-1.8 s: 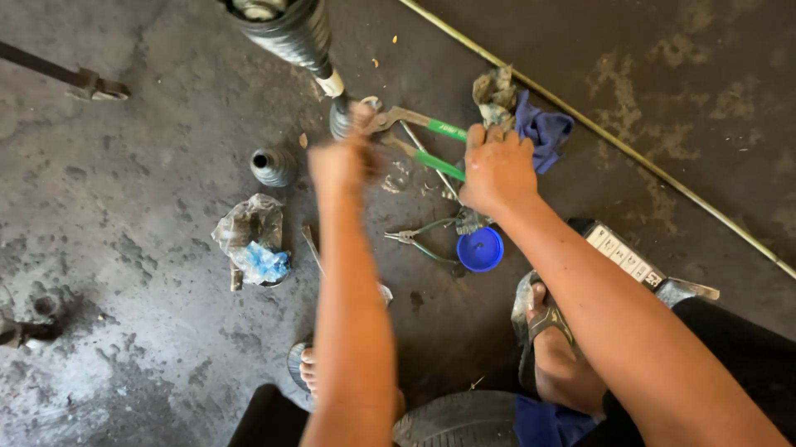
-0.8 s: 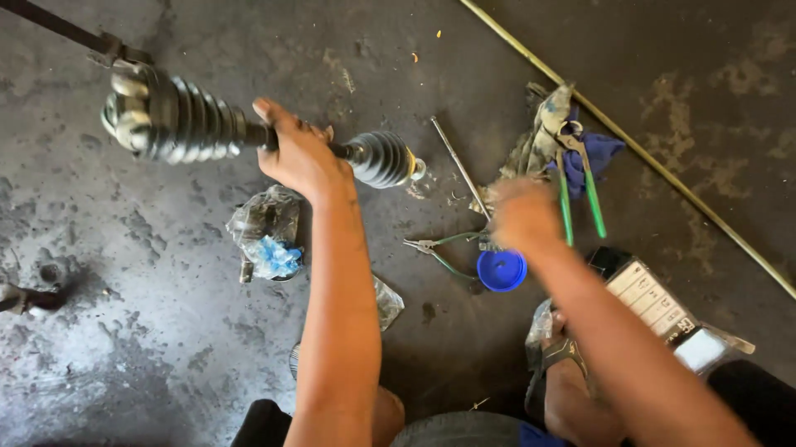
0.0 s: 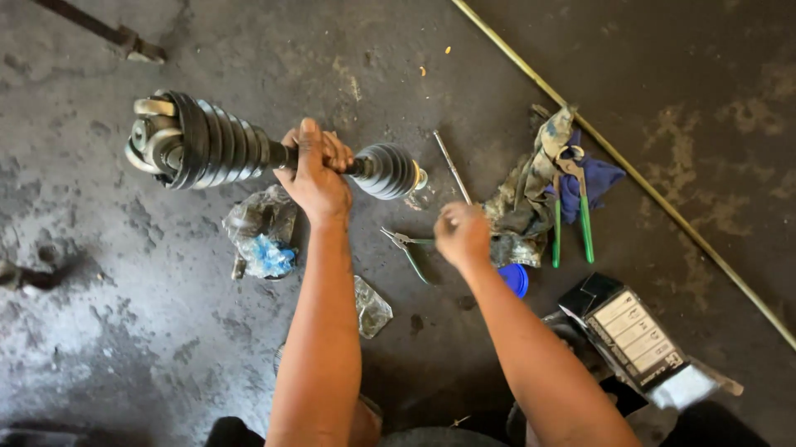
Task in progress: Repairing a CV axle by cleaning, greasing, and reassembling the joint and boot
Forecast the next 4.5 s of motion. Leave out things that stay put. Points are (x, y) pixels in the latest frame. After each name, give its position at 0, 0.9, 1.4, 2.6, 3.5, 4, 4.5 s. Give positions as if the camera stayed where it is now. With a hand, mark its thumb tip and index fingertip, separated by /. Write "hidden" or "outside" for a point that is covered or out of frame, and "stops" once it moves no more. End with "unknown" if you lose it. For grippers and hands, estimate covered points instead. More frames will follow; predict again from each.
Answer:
CV axle with black rubber boots: (276, 154) (280, 144) (286, 142) (274, 164) (281, 177) (286, 174) (291, 181)
large green-handled pincers: (571, 202) (555, 197) (554, 205) stops
metal T-handle socket wrench: (455, 174) (455, 174) (447, 177) (370, 156) (428, 125) (486, 100) (559, 97)
left hand: (300, 121)/(322, 157) (313, 118)/(318, 145) (327, 118)/(332, 140) (315, 137)/(323, 171) (320, 149)/(330, 183) stops
right hand: (442, 221)/(442, 214) (544, 218)/(568, 213) (457, 207)/(453, 196) (384, 220)/(378, 192) (419, 186)/(417, 168) (452, 170)/(465, 139) (518, 172)/(510, 155)

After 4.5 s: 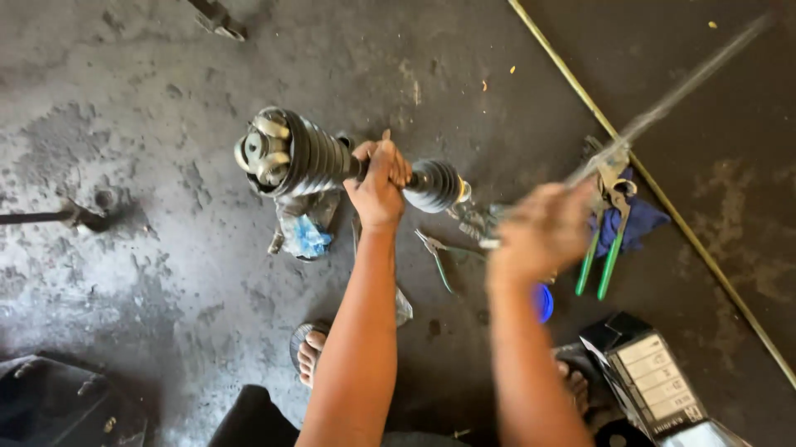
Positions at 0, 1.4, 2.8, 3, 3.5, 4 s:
CV axle with black rubber boots: (348, 164) (369, 148) (387, 147) (418, 130) (522, 153) (563, 174)
metal T-handle socket wrench: (634, 130) (515, 181) stops
left hand: (385, 141)/(385, 173) (415, 134)/(419, 161) (442, 138)/(435, 155) (454, 138)/(448, 155) (500, 174)/(500, 151) (540, 201)/(539, 148)
right hand: (579, 198)/(575, 179) (460, 191)/(507, 154) (417, 188)/(438, 159) (441, 212)/(436, 146) (484, 218)/(593, 116) (544, 201)/(641, 139)

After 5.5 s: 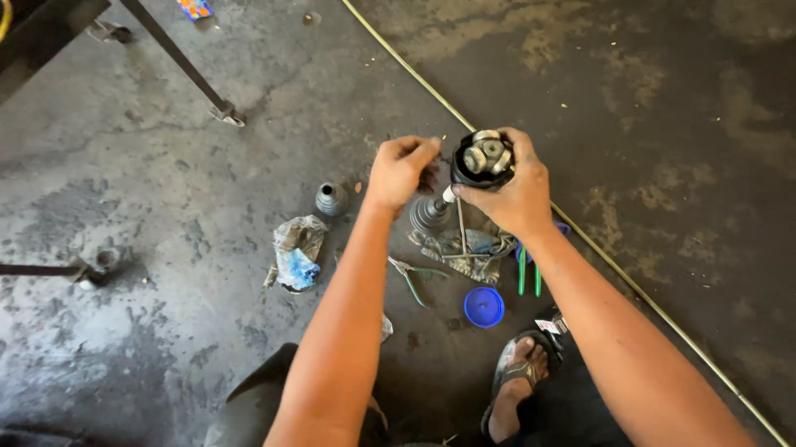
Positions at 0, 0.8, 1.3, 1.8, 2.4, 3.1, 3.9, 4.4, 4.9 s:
CV axle with black rubber boots: (465, 176) (461, 172) (458, 178) (461, 179) (465, 177) (474, 180) (472, 191) (473, 195) (468, 182)
left hand: (437, 143)/(439, 154) (443, 166)/(440, 159) (443, 166)/(431, 159) (437, 176)/(427, 172) (440, 182)/(431, 186) (448, 178)/(441, 184) (447, 188)/(438, 195) (448, 201)/(437, 205) (488, 184)/(482, 182)
right hand: (458, 193)/(496, 135) (445, 189)/(459, 127) (437, 191)/(460, 136) (445, 195)/(457, 150) (442, 183)/(460, 152) (453, 185)/(481, 142) (443, 205)/(482, 148) (449, 198)/(470, 169) (424, 195)/(446, 176)

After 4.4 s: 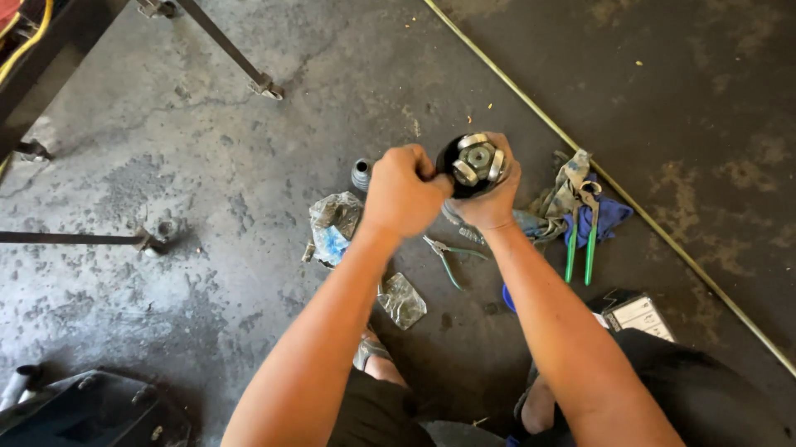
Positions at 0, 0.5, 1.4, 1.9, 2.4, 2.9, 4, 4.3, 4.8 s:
CV axle with black rubber boots: (470, 174) (460, 159) (424, 136) (423, 139) (433, 135) (433, 163) (442, 111) (447, 118) (448, 106)
blue cloth: (597, 219) (597, 219) (597, 219) (553, 209) (594, 81) (382, 141) (143, 148) (379, 134) (217, 56)
left hand: (441, 181)/(429, 185) (474, 160)/(470, 158) (462, 151)/(444, 138) (464, 145)/(449, 157) (458, 147)/(441, 129) (454, 141)/(450, 134) (470, 149)/(454, 119) (450, 148)/(450, 125) (433, 135)/(448, 134)
right hand: (445, 178)/(467, 145) (418, 174)/(441, 153) (575, 214)/(580, 198) (585, 220)/(582, 225) (760, 50)/(743, 59) (402, 102)/(404, 88) (497, 164)/(499, 153) (559, 131)/(571, 127) (457, 166)/(467, 162)

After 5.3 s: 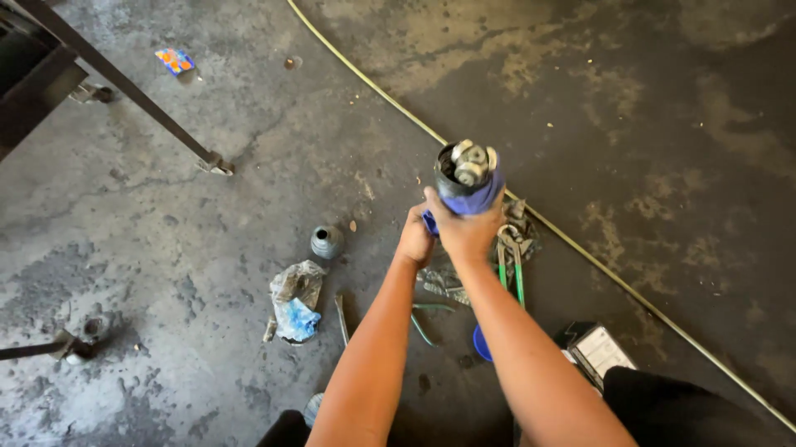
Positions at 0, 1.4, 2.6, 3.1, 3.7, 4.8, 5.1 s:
CV axle with black rubber boots: (460, 181) (432, 199) (439, 195) (435, 192) (433, 229) (436, 216) (444, 218)
blue cloth: (470, 201) (453, 221) (433, 211) (425, 213) (429, 190) (440, 198) (464, 194)
left hand: (445, 211)/(451, 214) (415, 200)/(426, 194) (470, 246)/(446, 214) (464, 240)/(442, 214) (461, 234)/(439, 209) (463, 242)/(457, 234) (466, 245)/(457, 230)
right hand: (424, 192)/(484, 168) (446, 227)/(445, 206) (419, 219)/(445, 195) (424, 219)/(443, 207) (434, 223)/(429, 167) (437, 163)/(444, 155) (456, 205)/(461, 172)

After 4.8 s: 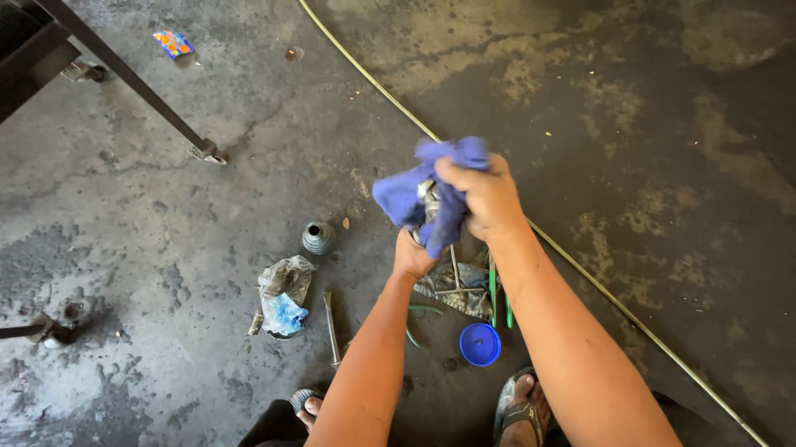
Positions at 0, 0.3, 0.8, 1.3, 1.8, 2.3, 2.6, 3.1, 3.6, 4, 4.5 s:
CV axle with black rubber boots: (427, 211) (434, 214) (438, 244) (431, 237) (437, 222) (430, 210) (425, 208) (408, 202) (427, 213) (445, 219) (423, 236)
blue cloth: (430, 192) (454, 190) (466, 215) (431, 208) (467, 184) (576, 185) (713, 281) outside outside (647, 309) (589, 361)
left hand: (452, 240)/(447, 231) (455, 243)/(447, 228) (460, 253)/(449, 236) (459, 259)/(450, 239) (453, 237)/(431, 220) (459, 236)/(433, 208) (459, 228)/(437, 202) (440, 217)/(414, 193) (455, 233)/(422, 204) (478, 235)/(445, 205) (457, 243)/(428, 221)
right hand: (430, 158)/(437, 150) (446, 200)/(452, 167) (436, 221)/(433, 207) (448, 237)/(431, 203) (428, 187)/(448, 169) (521, 146)/(535, 147) (635, 231)/(658, 236) (671, 238)/(670, 252) (622, 267)/(633, 234) (571, 281)/(579, 241) (556, 323)/(562, 268)

